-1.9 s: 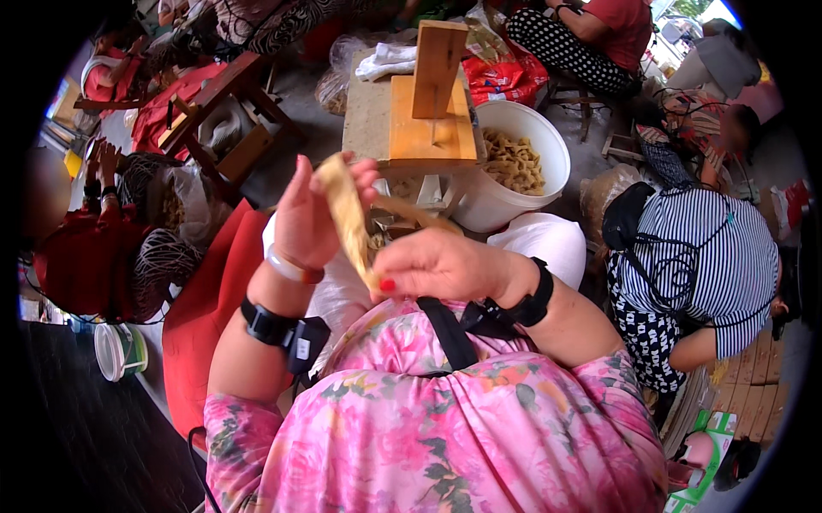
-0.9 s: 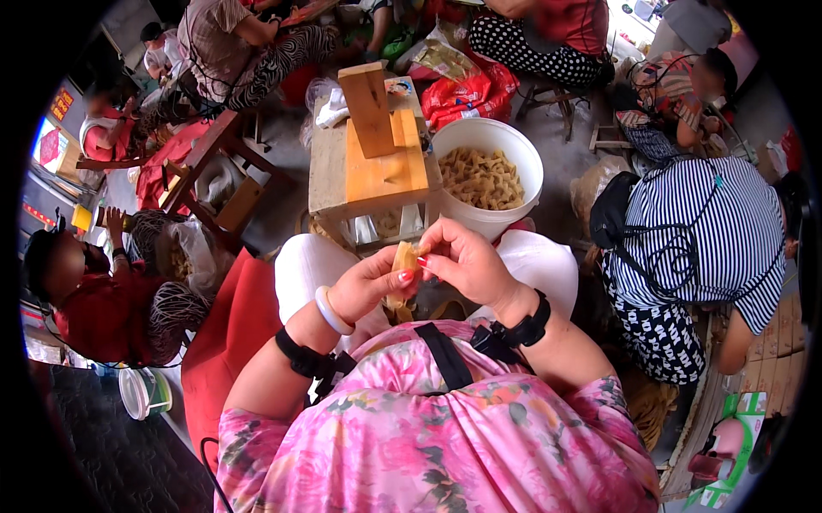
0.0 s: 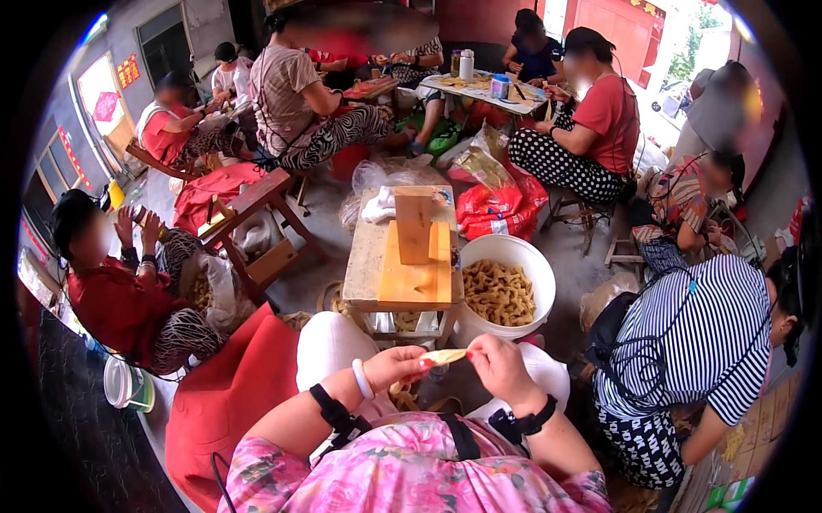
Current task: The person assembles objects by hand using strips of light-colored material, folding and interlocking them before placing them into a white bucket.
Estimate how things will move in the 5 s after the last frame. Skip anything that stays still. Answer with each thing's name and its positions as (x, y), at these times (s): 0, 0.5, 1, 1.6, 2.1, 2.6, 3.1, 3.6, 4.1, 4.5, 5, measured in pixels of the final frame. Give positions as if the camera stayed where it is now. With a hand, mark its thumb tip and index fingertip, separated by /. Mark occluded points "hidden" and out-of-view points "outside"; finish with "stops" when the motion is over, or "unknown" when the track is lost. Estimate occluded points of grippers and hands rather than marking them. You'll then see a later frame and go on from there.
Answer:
long pale yellow strip: (443, 357) (436, 358) (430, 359) (418, 336) (417, 341) (406, 342) (416, 298) (415, 300) (388, 317) (403, 329) (422, 347)
left hand: (426, 363)/(428, 372) (414, 360)/(422, 349) (423, 363)/(430, 346) (422, 341)/(427, 340) (412, 329)/(420, 334) (408, 322)/(412, 320) (401, 291)/(401, 301) (401, 294)/(403, 307) (375, 319)/(392, 315) (396, 340)/(409, 324) (420, 356)/(422, 341)
right hand: (467, 359)/(469, 355) (415, 367)/(414, 359) (435, 346)/(433, 342) (431, 348)/(429, 340) (421, 345)/(431, 348) (416, 348)/(417, 339) (441, 298)/(441, 292) (453, 296)/(451, 276) (414, 348)/(400, 334) (406, 359)/(402, 350) (427, 334)/(426, 336)

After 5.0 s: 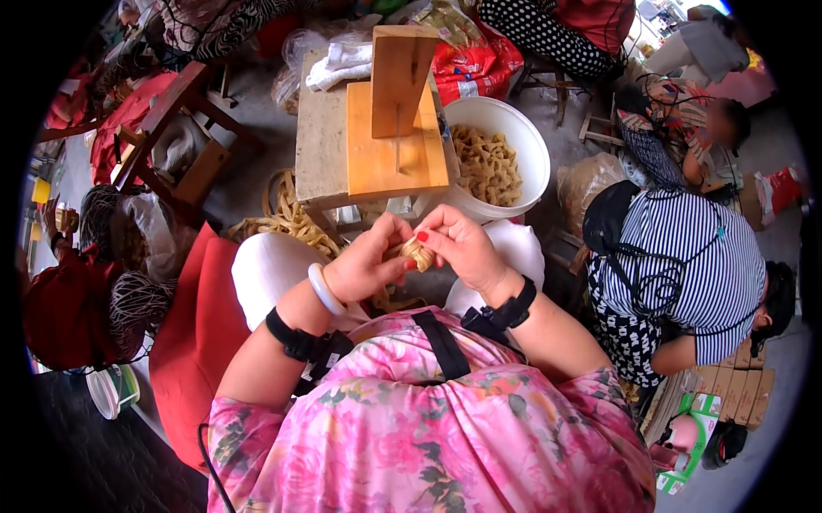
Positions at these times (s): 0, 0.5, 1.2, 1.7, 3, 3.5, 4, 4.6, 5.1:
long pale yellow strip: (416, 253) (411, 241) (393, 262) (391, 239) (407, 232) (417, 258) (405, 237) (409, 239) (405, 255)
left hand: (414, 265)/(415, 244) (408, 248)/(410, 236) (386, 216)/(390, 220) (378, 226)/(381, 222) (396, 248)/(405, 226) (411, 265)/(416, 243) (408, 242)/(406, 231) (398, 245)/(407, 233) (392, 224)/(392, 226)
right hand: (421, 235)/(419, 236) (424, 238)/(422, 220) (412, 281)/(420, 278) (425, 247)/(429, 238) (409, 278)/(400, 268) (425, 236)/(424, 237) (420, 244)/(414, 223) (421, 243)/(419, 252) (425, 251)/(431, 249)

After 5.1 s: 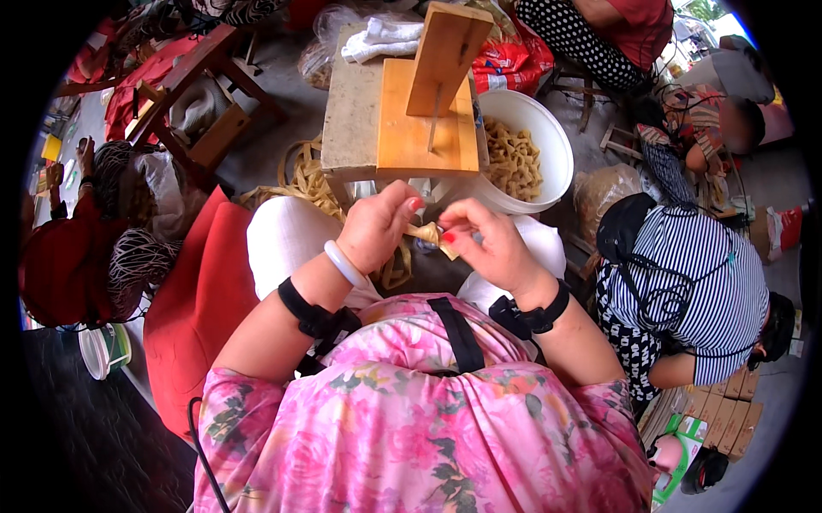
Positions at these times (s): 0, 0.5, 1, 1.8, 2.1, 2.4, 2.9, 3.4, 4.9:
long pale yellow strip: (425, 233) (426, 179) (429, 164) (444, 219) (449, 243) (447, 226) (431, 220) (425, 219) (425, 216)
left hand: (414, 201)/(414, 203) (403, 174)/(399, 183) (412, 157)/(411, 169) (425, 257)/(431, 243) (442, 249)/(453, 228) (437, 234)/(438, 219) (428, 226)/(439, 214) (409, 192)/(412, 193) (389, 222)/(391, 233)
right hand: (447, 231)/(453, 230) (460, 186)/(462, 179) (488, 147)/(488, 127) (441, 247)/(439, 237) (455, 215)/(453, 218) (444, 235)/(445, 220) (447, 232)/(449, 227) (457, 237)/(460, 244) (465, 216)/(457, 201)

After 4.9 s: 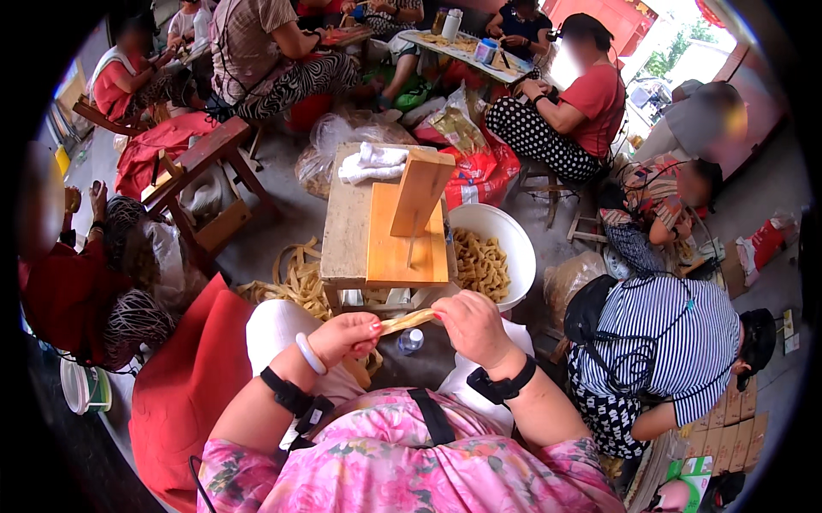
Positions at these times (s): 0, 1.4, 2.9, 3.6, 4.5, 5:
long pale yellow strip: (406, 321) (422, 327) (403, 320) (408, 275) (405, 362) (425, 343)
left hand: (378, 326)/(379, 335) (416, 331)/(414, 321) (391, 307)/(392, 307) (394, 274)/(386, 275) (410, 353)/(414, 346) (415, 345)/(424, 328)
right hand: (438, 320)/(431, 308) (420, 334)/(418, 316) (427, 326)/(430, 316) (453, 263)/(451, 246) (419, 344)/(419, 341) (427, 324)/(423, 324)

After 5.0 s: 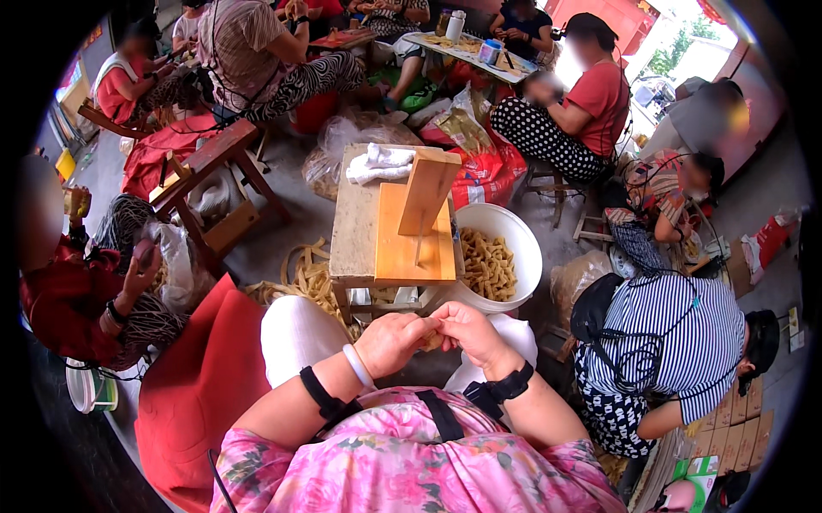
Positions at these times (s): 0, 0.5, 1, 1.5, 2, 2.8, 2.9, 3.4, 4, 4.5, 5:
long pale yellow strip: (433, 340) (421, 326) (413, 324) (410, 324) (410, 320) (424, 291) (385, 339) (424, 312) (426, 348) (422, 325) (414, 325)
left hand: (423, 343)/(433, 325) (422, 332)/(422, 324) (412, 332)/(418, 318) (407, 296)/(416, 305) (402, 298)/(401, 303) (413, 291)/(410, 294) (409, 302)/(406, 311) (393, 323)/(418, 298) (422, 334)/(425, 330) (421, 330)/(421, 320) (415, 329)/(423, 311)
right hand: (435, 321)/(431, 321) (435, 325)/(433, 308) (427, 329)/(427, 331) (429, 335)/(435, 346) (435, 328)/(442, 323) (441, 290)/(437, 276) (433, 306)/(429, 295) (421, 339)/(420, 330) (433, 324)/(432, 322) (432, 329)/(432, 311) (426, 330)/(429, 323)

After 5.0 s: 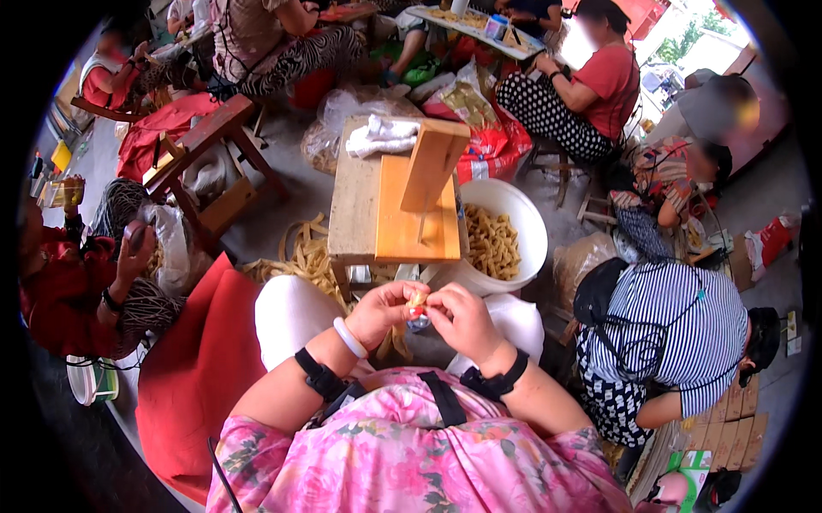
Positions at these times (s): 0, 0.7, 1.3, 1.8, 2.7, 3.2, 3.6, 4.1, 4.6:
long pale yellow strip: (416, 304) (416, 307) (415, 265) (377, 229) (423, 317) (426, 360) (430, 318) (413, 281) (429, 347)
small pale yellow knotted piece: hidden hidden hidden (450, 248) (455, 310) hidden hidden hidden hidden
left hand: (417, 309)/(426, 289) (405, 281)/(410, 280) (398, 256)/(396, 267) (390, 245)/(390, 232) (435, 320)/(436, 313) (431, 364)/(438, 361) (419, 317)/(418, 311) (407, 286)/(418, 287) (430, 342)/(432, 333)
right hand: (429, 310)/(432, 303) (443, 307)/(445, 310) (448, 267)/(448, 256) (462, 255)/(459, 242) (477, 315)/(468, 331) (452, 351)/(456, 349) (461, 309)/(464, 285) (443, 326)/(436, 315) (435, 332)/(438, 327)

